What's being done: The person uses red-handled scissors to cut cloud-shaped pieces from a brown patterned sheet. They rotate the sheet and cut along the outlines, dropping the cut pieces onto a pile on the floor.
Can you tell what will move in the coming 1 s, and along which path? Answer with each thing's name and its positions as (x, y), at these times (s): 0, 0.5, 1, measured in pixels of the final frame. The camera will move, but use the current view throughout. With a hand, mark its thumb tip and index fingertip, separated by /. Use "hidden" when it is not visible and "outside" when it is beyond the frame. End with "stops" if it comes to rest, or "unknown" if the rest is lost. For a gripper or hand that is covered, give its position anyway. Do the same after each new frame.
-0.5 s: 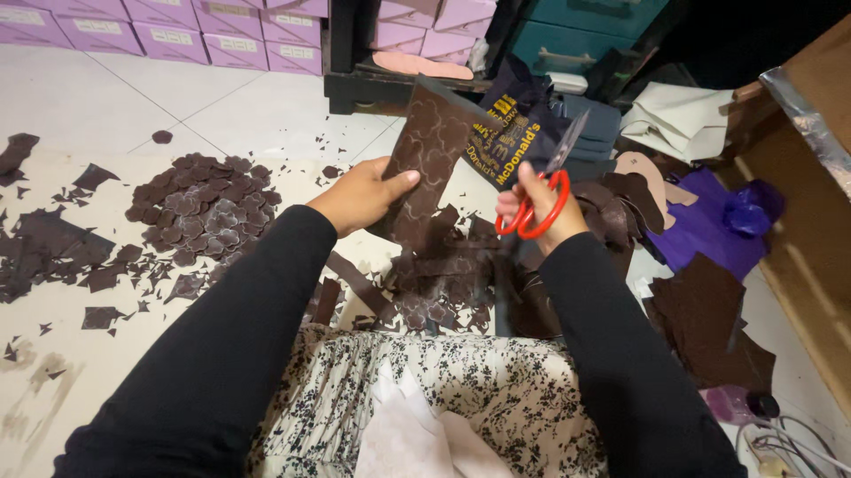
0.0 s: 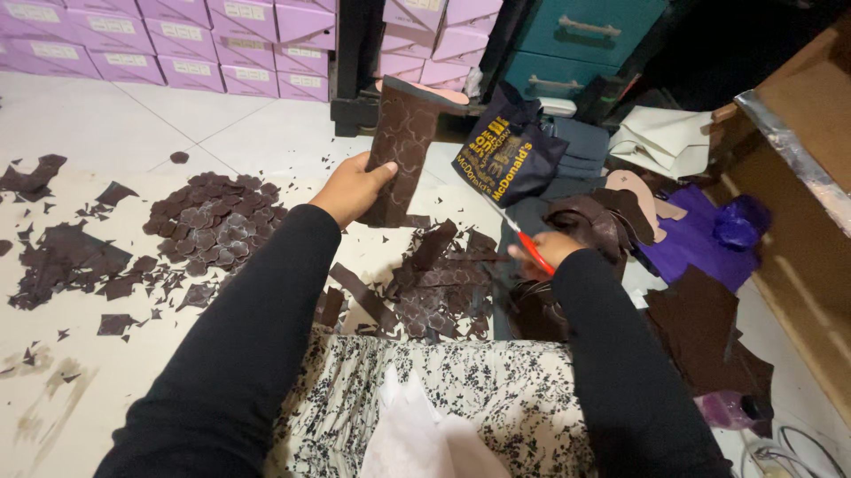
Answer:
brown patterned sheet: (403, 149) (442, 216) (445, 138)
red-handled scissors: (515, 228) (524, 168) (547, 158)
left hand: (405, 159)/(412, 159) (442, 206)/(434, 198) (475, 155)/(478, 176)
right hand: (496, 245)/(515, 255) (483, 190)/(502, 186) (496, 156)/(515, 160)

